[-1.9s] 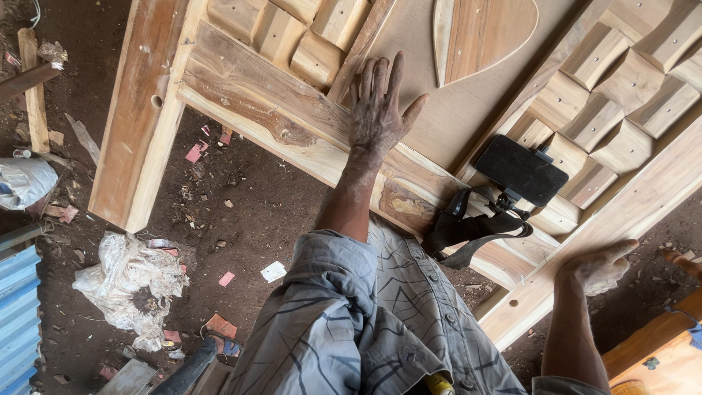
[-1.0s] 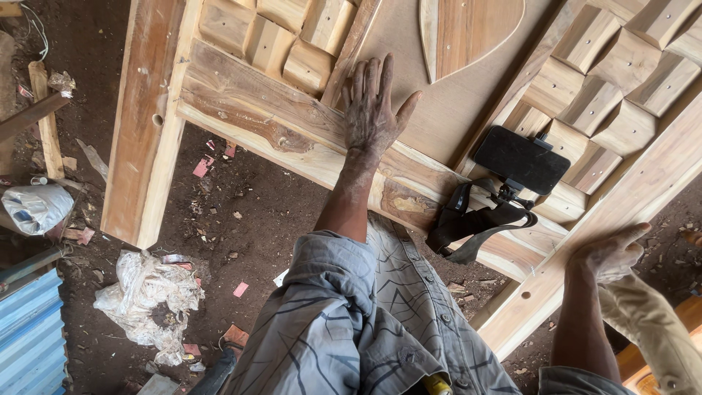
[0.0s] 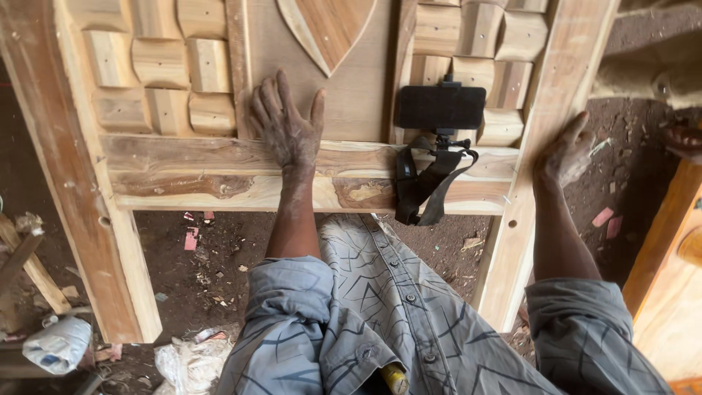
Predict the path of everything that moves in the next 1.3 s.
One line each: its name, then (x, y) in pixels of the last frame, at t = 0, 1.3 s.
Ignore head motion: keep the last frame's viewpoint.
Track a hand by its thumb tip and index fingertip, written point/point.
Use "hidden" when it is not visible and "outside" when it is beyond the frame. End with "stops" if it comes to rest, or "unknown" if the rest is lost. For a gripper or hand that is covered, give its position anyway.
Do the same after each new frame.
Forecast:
right hand: (591, 113)/(570, 125) (477, 324)/(476, 331)

